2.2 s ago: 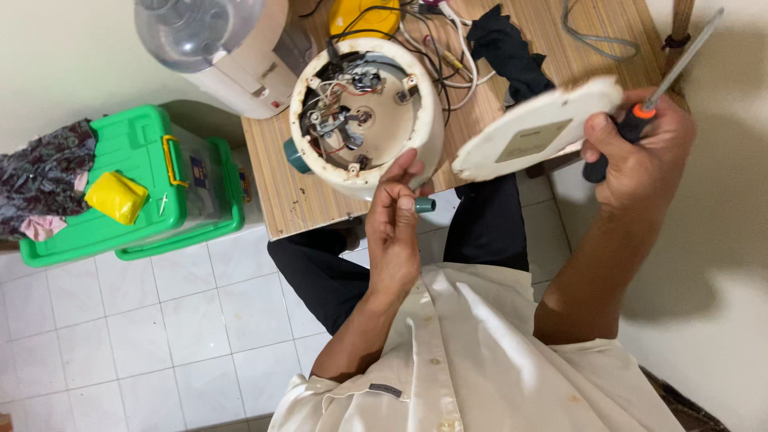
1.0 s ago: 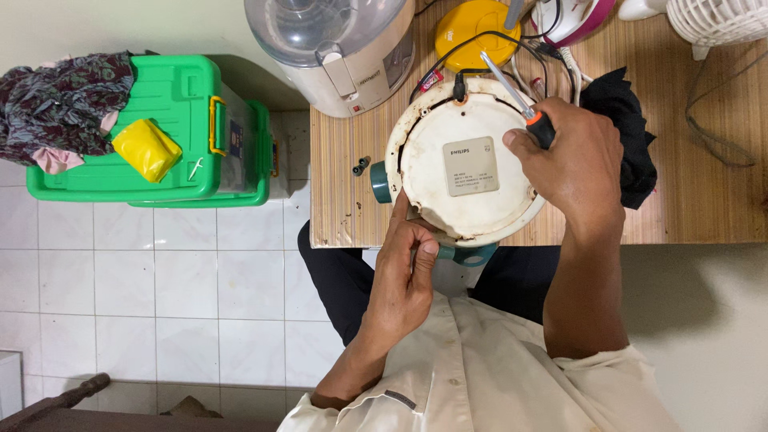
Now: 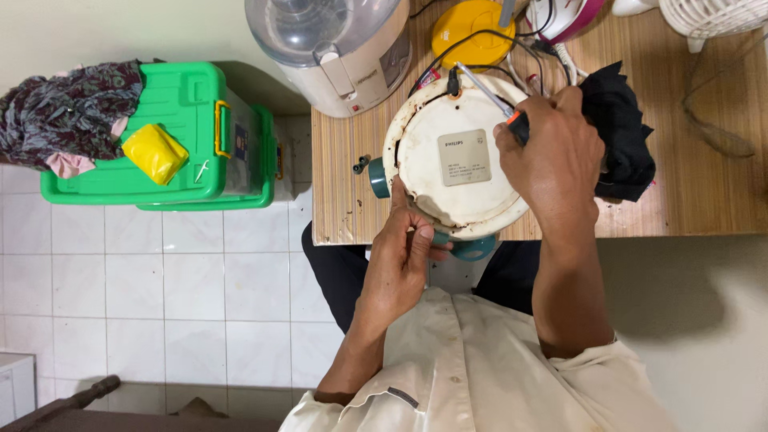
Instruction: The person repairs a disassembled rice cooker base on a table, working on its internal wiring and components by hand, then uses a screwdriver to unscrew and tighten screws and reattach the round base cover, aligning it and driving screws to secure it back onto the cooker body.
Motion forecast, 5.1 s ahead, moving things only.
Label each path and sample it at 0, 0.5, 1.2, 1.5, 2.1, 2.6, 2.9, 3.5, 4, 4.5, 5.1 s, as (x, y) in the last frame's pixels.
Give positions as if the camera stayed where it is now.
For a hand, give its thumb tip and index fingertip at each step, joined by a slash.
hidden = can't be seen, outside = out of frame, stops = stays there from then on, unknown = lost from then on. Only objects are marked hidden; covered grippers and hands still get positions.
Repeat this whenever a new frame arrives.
round white base cover: (463, 157) (458, 160) (457, 161) (456, 163) (454, 167) (453, 178) (454, 172) (451, 167) (454, 168) (455, 170) (465, 177)
black and orange screwdriver: (509, 113) (530, 141) (527, 170) (527, 170) (552, 165) (532, 156) (527, 136) (520, 131) (535, 132) (534, 132) (565, 171)
small green rubber foot: (440, 239) (402, 239) (407, 233) (405, 233) (413, 213) (420, 255) (432, 261) (440, 260) (419, 257) (419, 258) (373, 246)
left hand: (428, 224)/(421, 203) (390, 232)/(393, 235) (394, 227)/(400, 230) (393, 226)/(397, 227) (402, 208)/(401, 215) (405, 251)/(411, 250) (418, 257)/(423, 254) (428, 258)/(429, 258) (406, 253)/(410, 251) (406, 254)/(412, 252) (362, 245)/(369, 241)
right hand: (499, 134)/(521, 114) (508, 161)/(531, 132) (496, 189)/(530, 156) (500, 187)/(530, 160) (512, 180)/(523, 170) (501, 186)/(519, 156) (500, 175)/(517, 135) (497, 165)/(513, 130) (509, 155)/(516, 133) (506, 159)/(517, 135) (520, 199)/(534, 166)

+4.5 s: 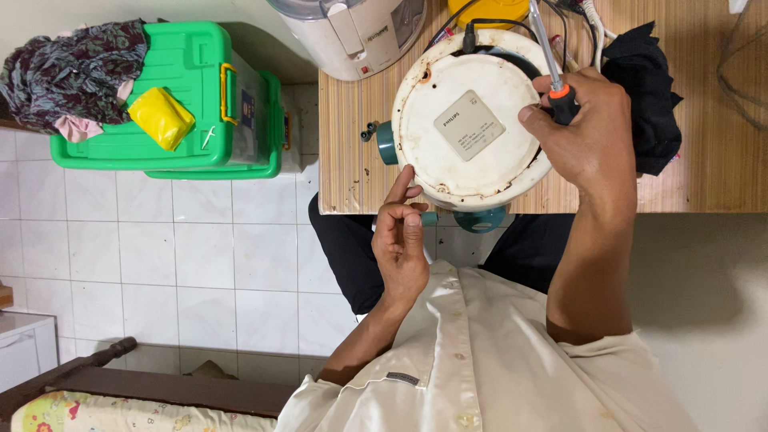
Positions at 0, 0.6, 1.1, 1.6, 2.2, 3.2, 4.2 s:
round white base cover: (469, 125) (481, 128) (489, 131) (471, 146) (477, 164) (476, 186) (489, 109)
black and orange screwdriver: (557, 84) (589, 122) (595, 150) (603, 164) (650, 133) (580, 129) (622, 103)
small green rubber foot: (428, 217) (381, 202) (423, 207) (412, 188) (416, 194) (417, 218) (424, 182)
left hand: (415, 213)/(421, 212) (370, 200)/(377, 197) (409, 201)/(414, 204) (397, 184)/(402, 189) (402, 185)/(406, 184) (405, 209)/(410, 213) (411, 174)/(415, 177)
right hand: (524, 114)/(537, 87) (538, 153)/(555, 117) (545, 166)/(562, 146) (586, 171)/(561, 175) (606, 131)/(595, 143) (535, 152)/(542, 125) (569, 112)/(578, 104)

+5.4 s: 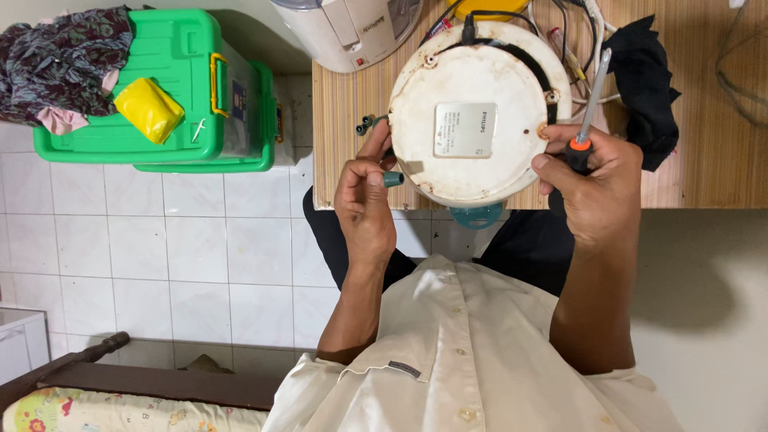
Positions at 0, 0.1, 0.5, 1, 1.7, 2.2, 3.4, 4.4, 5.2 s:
round white base cover: (468, 125) (468, 126) (477, 136) (472, 138) (470, 115) (471, 110) (472, 110) (482, 115) (485, 117)
black and orange screwdriver: (583, 137) (584, 138) (595, 149) (579, 139) (566, 121) (560, 124) (570, 131) (601, 105) (595, 156)
small green rubber foot: (392, 179) (390, 179) (388, 191) (395, 186) (406, 160) (409, 156) (421, 164) (438, 203) (430, 146)
left hand: (381, 168)/(385, 168) (378, 170)/(384, 171) (375, 182)/(382, 183) (382, 177)/(387, 180) (393, 151)/(396, 160) (395, 147)/(400, 154) (413, 157)/(413, 166) (427, 200)/(426, 204) (418, 139)/(417, 146)
right hand: (534, 158)/(541, 132) (535, 160)/(542, 134) (544, 168)/(553, 141) (541, 160)/(545, 134) (534, 140)/(545, 115) (528, 136)/(546, 109) (532, 137)/(549, 109) (554, 117)/(560, 80) (548, 161)/(558, 119)

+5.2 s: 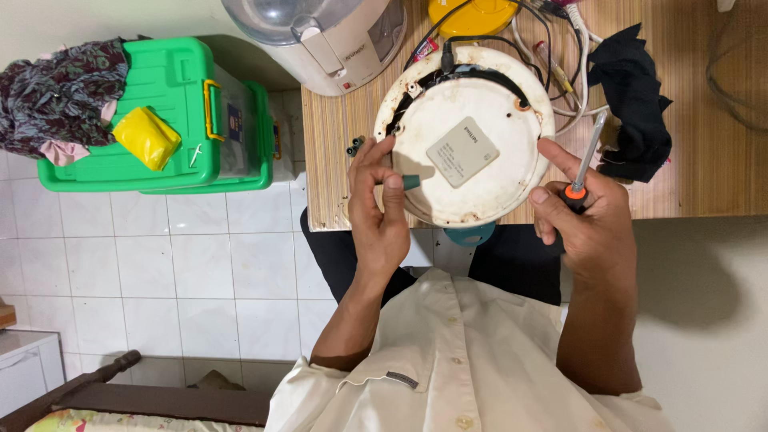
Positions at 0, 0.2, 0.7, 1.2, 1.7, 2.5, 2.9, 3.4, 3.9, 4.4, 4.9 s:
round white base cover: (464, 150) (466, 164) (462, 180) (455, 163) (454, 141) (450, 141) (453, 139) (455, 142) (453, 144) (456, 146) (459, 149)
black and orange screwdriver: (578, 185) (572, 188) (561, 186) (559, 161) (544, 117) (550, 129) (566, 136) (571, 137) (571, 135) (586, 132) (582, 121)
small green rubber foot: (410, 181) (397, 194) (408, 201) (404, 197) (420, 200) (421, 205) (429, 209) (427, 224) (404, 225) (407, 232) (408, 234)
left hand: (397, 176)/(398, 180) (383, 189)/(388, 191) (394, 195)/(397, 196) (389, 189)/(395, 196) (408, 191)/(407, 202) (410, 192)/(406, 203) (418, 197)/(413, 207) (415, 212)/(410, 215) (397, 214)/(390, 220) (403, 225)/(395, 232) (403, 228)/(396, 234)
right hand: (530, 191)/(540, 147) (528, 195)/(538, 146) (515, 200)/(542, 152) (508, 182)/(527, 142) (500, 157)/(521, 116) (509, 145)/(540, 108) (513, 150)/(543, 115) (516, 148)/(548, 123) (520, 147)/(545, 123) (526, 149)/(553, 118) (524, 138)/(536, 118)

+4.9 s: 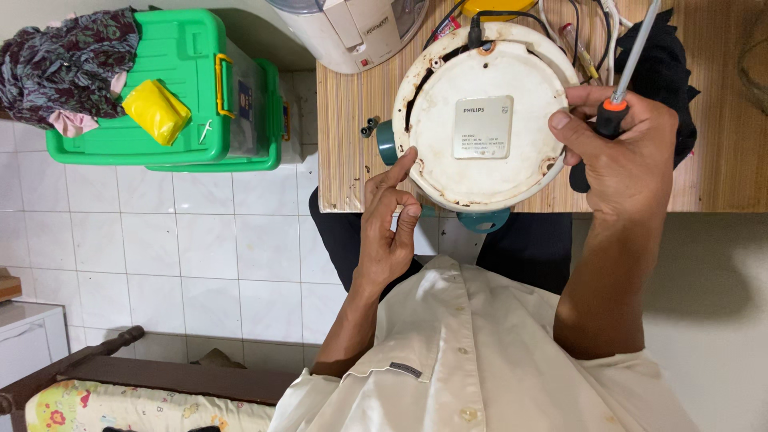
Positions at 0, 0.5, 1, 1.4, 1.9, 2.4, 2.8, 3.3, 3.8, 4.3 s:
round white base cover: (486, 124) (487, 130) (489, 143) (495, 162) (451, 199) (465, 216) (467, 180) (462, 199) (464, 196) (470, 177)
black and orange screwdriver: (618, 97) (617, 102) (619, 127) (620, 177) (563, 224) (583, 187) (599, 171) (582, 188) (574, 186) (597, 172)
small green rubber foot: (428, 210) (422, 220) (417, 229) (439, 254) (406, 240) (416, 245) (392, 209) (391, 222) (395, 223) (391, 198)
left hand: (425, 203)/(415, 210) (412, 210)/(413, 213) (406, 222)/(410, 223) (428, 243)/(434, 245) (394, 230)/(397, 234) (403, 233)/(405, 237) (380, 194)/(388, 198) (381, 210)/(388, 212) (383, 214)/(390, 214) (383, 192)/(385, 192)
right hand: (554, 115)/(568, 94) (556, 119)/(568, 103) (556, 151)/(569, 117) (560, 182)/(575, 155) (518, 232)/(524, 221) (532, 202)/(534, 183) (540, 186)/(548, 171) (531, 202)/(537, 185) (522, 194)/(534, 183) (540, 188)/(551, 159)

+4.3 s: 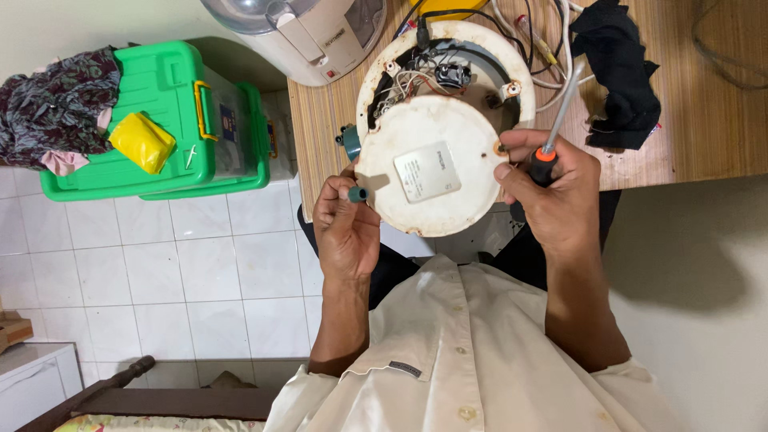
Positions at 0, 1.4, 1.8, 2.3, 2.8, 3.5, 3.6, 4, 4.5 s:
round white base cover: (430, 166) (458, 115) (457, 114) (441, 108) (438, 109) (437, 117) stops
black and orange screwdriver: (548, 148) (533, 116) (536, 126) (511, 130) (514, 130) (515, 135) (515, 137) (521, 135) (535, 136)
small green rubber foot: (356, 194) (402, 137) (402, 146) (391, 143) (378, 154) (390, 119) (397, 109) (408, 87) (406, 58)
left hand: (348, 190)/(350, 189) (394, 125)/(392, 130) (391, 134)/(387, 130) (383, 132)/(374, 117) (365, 149)/(369, 152) (377, 107)/(376, 107) (387, 92)/(386, 85) (397, 75)/(394, 72) (394, 36)/(390, 49)
right hand: (498, 170)/(504, 140) (493, 151)/(533, 95) (487, 164)/(529, 103) (466, 163)/(507, 102) (461, 158)/(507, 100) (459, 164)/(509, 107) (459, 165)/(507, 110) (464, 159)/(512, 107) (472, 160)/(521, 105)

